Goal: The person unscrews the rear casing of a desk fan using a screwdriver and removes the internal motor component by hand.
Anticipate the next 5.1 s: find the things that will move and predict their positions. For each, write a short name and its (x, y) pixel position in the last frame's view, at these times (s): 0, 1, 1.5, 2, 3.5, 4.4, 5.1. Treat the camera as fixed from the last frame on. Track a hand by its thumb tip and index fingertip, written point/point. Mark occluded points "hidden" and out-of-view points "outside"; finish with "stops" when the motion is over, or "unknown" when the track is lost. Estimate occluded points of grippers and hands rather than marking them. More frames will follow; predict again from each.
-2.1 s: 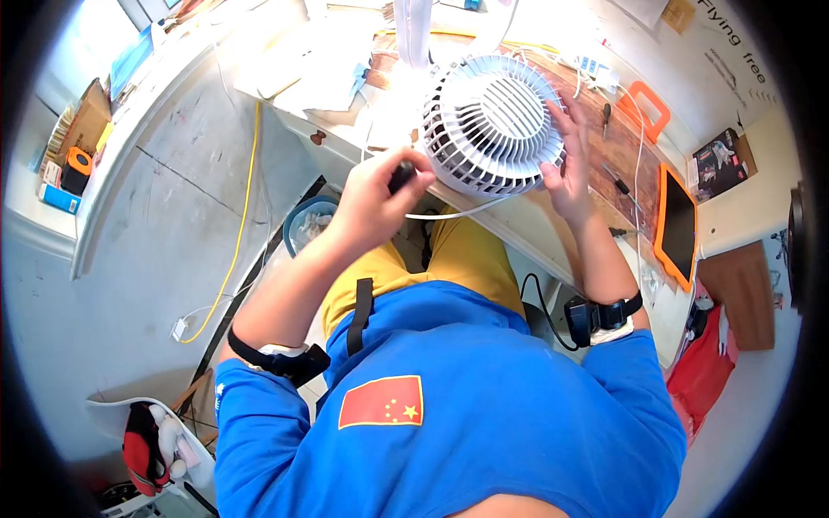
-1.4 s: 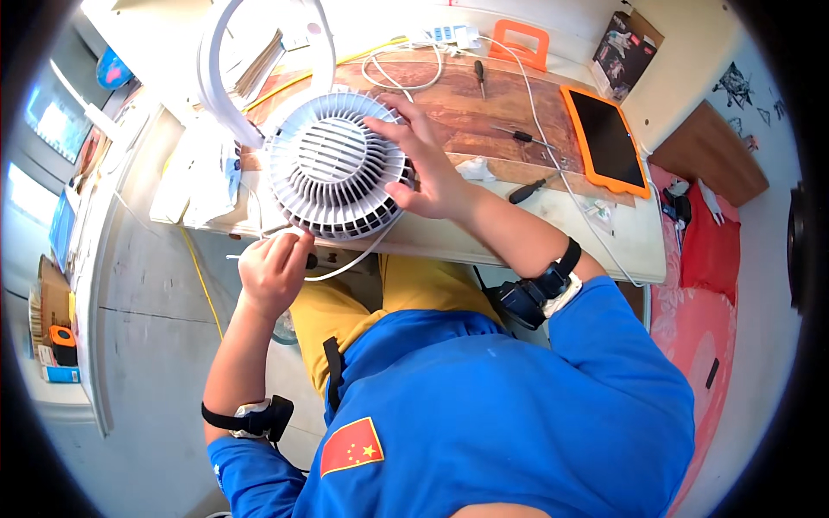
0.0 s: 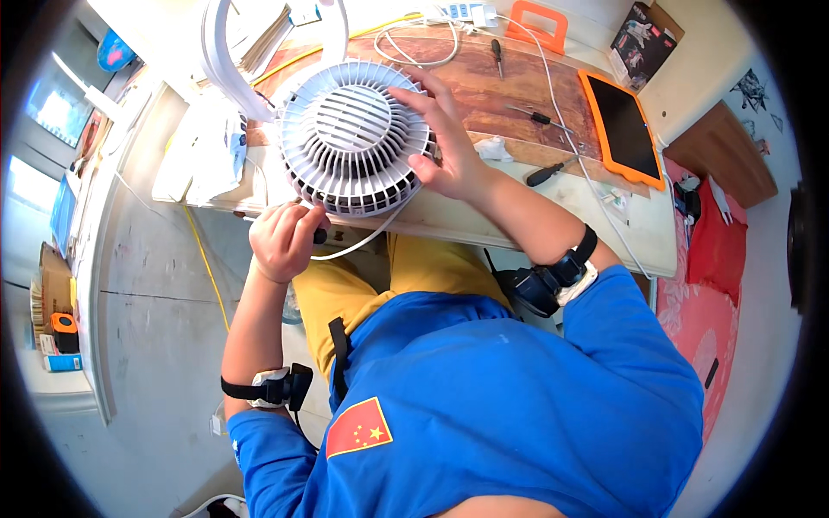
large black-handled screwdriver: (311, 233) (310, 248) (309, 252) (390, 174) (502, 219) hidden (502, 222)
left hand: (315, 216)/(321, 207) (310, 229)/(321, 215) (315, 223)/(317, 221) (417, 151)/(425, 138) (520, 227)/(524, 211) unknown

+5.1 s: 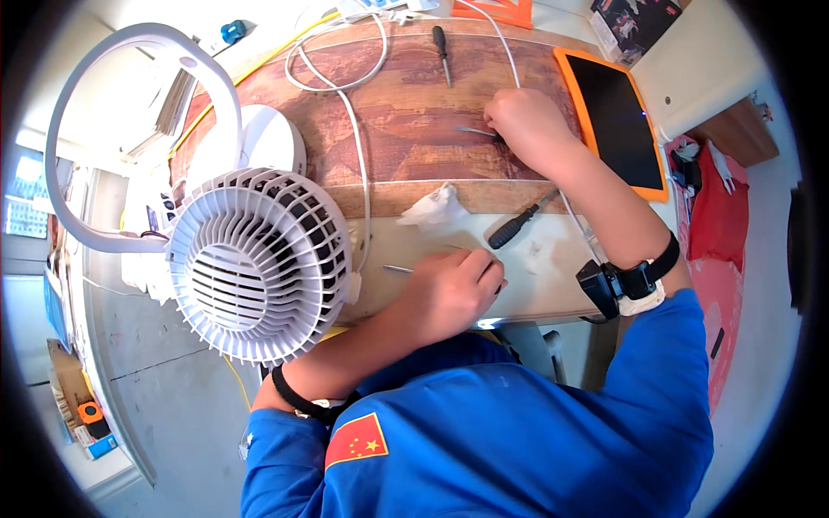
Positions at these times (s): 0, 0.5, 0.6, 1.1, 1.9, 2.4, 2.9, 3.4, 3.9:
large black-handled screwdriver: (466, 280) (460, 295) (453, 288) (427, 203) (439, 278) (439, 292) (446, 296) (442, 296) (443, 290)
black ribbed-handle screwdriver: (521, 221) (521, 221) (521, 221) (521, 221) (521, 221) (521, 221) (523, 237) (537, 138) (535, 122)
double-ended screwdriver shaft with black collar: (497, 135) (501, 143) (502, 141) (496, 144) (481, 125) (484, 95) (495, 94) stops
crumpled white tissue: (434, 208) (434, 208) (434, 208) (443, 180) (407, 158) stops
left hand: (493, 285)/(492, 273) (479, 295)/(497, 277) (467, 284)/(492, 262) (426, 206)/(424, 180) (441, 267)/(462, 231) (441, 292)/(459, 263) (445, 296)/(460, 269) (441, 294)/(457, 268) (435, 293)/(455, 260)
right hand: (502, 122)/(502, 120) (504, 130)/(506, 121) (504, 131)/(504, 123) (497, 145)/(497, 140) (508, 138)/(492, 123) (501, 108)/(493, 102) (539, 232)/(528, 221) (554, 141)/(546, 126) (501, 177)/(478, 149)

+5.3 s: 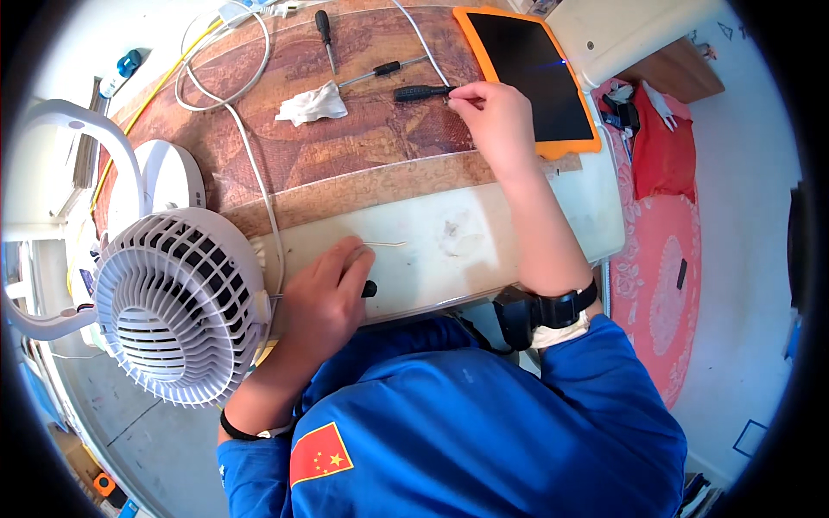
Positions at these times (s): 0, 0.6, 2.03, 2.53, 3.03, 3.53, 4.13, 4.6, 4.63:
large black-handled screwdriver: (356, 290) (361, 289) (367, 201) (373, 193) (369, 189) (379, 184) (396, 196) stops
black ribbed-handle screwdriver: (427, 92) (427, 92) (427, 92) (427, 92) (427, 92) (427, 92) (425, 84) (409, 83) (407, 82)
small silver screw: hidden (444, 113) (405, 180) (406, 181) (409, 185) hidden hidden hidden hidden
left hand: (354, 284)/(367, 255) (353, 282)/(369, 250) (392, 196)/(386, 183) (396, 190)/(393, 179) (400, 184)/(397, 179) (391, 183)/(389, 172) (392, 199)/(398, 184) stops
right hand: (452, 103)/(456, 98) (451, 117)/(441, 115) (420, 171)/(403, 169) (418, 177)/(412, 172) (416, 185)/(418, 179) (490, 124)/(482, 112) (486, 82)/(464, 67) (447, 57)/(440, 50) (444, 57)/(437, 51)

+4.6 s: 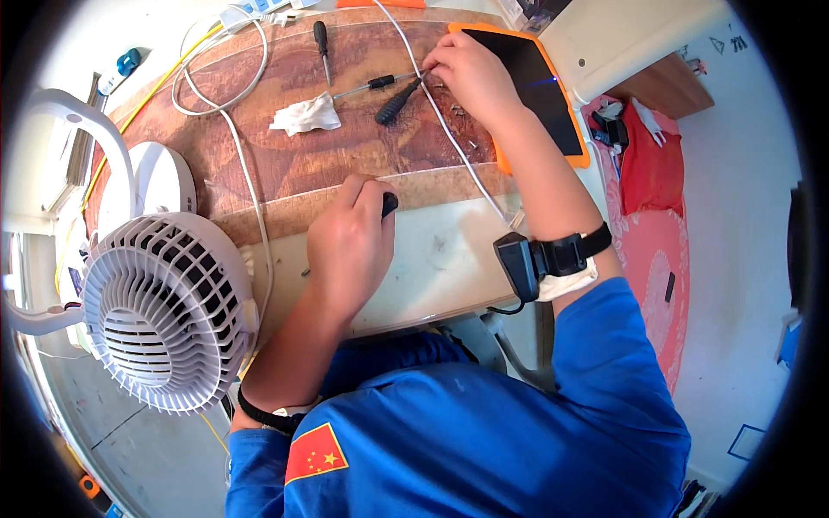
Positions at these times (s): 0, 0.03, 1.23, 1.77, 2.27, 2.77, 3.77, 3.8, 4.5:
large black-handled screwdriver: (385, 206) (384, 207) (382, 210) (330, 188) (315, 183) (343, 207) (231, 497) (229, 496) (214, 424)
small silver screw: hidden hidden (473, 142) (368, 170) (374, 154) (332, 214) (248, 362) (246, 370) (237, 383)
left hand: (381, 212)/(385, 200) (381, 212)/(384, 200) (379, 211)/(384, 203) (357, 172)/(353, 167) (345, 163)/(341, 155) (373, 184)/(363, 175) outside/(215, 500) outside/(214, 498) (211, 447)/(202, 429)
right hand: (441, 73)/(434, 66) (438, 73)/(431, 66) (479, 149)/(485, 140) (369, 182)/(354, 165) (389, 157)/(375, 152) (377, 169)/(379, 162) (258, 350)/(244, 352) (256, 361)/(244, 361) (246, 388)/(231, 375)

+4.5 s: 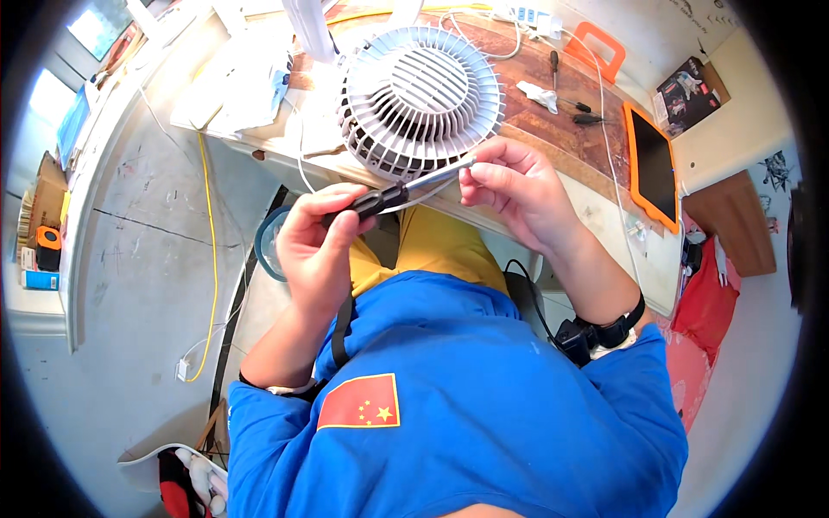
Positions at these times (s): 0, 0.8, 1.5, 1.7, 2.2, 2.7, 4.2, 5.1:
white desk fan with ring lamp: (422, 101) (422, 101) (422, 101) (422, 101) (422, 101) (422, 101) (414, 104) (405, 103)
large black-handled screwdriver: (383, 199) (426, 204) (425, 168) (405, 196) (405, 199) (408, 207) (312, 214) (305, 210)
small silver screw: (469, 167) (473, 162) (477, 156) (502, 146) (497, 162) (493, 179) (368, 164) (371, 159)
left hand: (350, 219)/(352, 203) (435, 181)/(451, 158) (432, 202)/(430, 147) (401, 206)/(406, 170) (400, 214)/(404, 176) (400, 221)/(408, 187) (314, 225)/(308, 199) (303, 225)/(302, 197)
right hand: (480, 171)/(466, 161) (471, 161)/(452, 162) (490, 160)/(481, 162) (516, 146)/(505, 148) (508, 164)/(507, 159) (500, 185)/(502, 180) (469, 151)/(465, 109) (440, 160)/(432, 117)

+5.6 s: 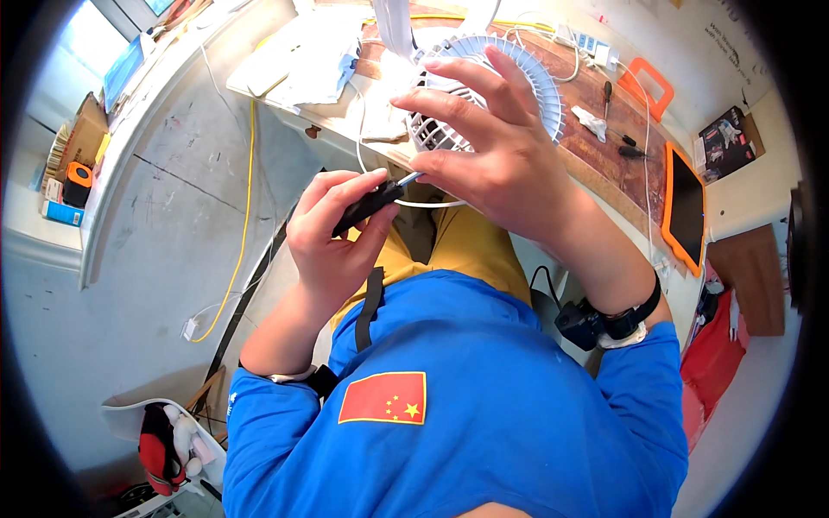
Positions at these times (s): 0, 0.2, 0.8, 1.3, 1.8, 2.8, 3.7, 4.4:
large black-handled screwdriver: (377, 199) (375, 193) (346, 172) (368, 175) (385, 168) (454, 117) hidden hidden
left hand: (386, 211)/(378, 173) (392, 213)/(361, 153) (356, 178)/(342, 153) (389, 181)/(361, 154) (404, 176)/(383, 147) (429, 136)/(456, 106) (464, 146)/(476, 121) (429, 134)/(429, 112)
right hand: (432, 177)/(438, 168) (432, 171)/(440, 163) (484, 165)/(499, 84) (544, 142)/(538, 93) stops

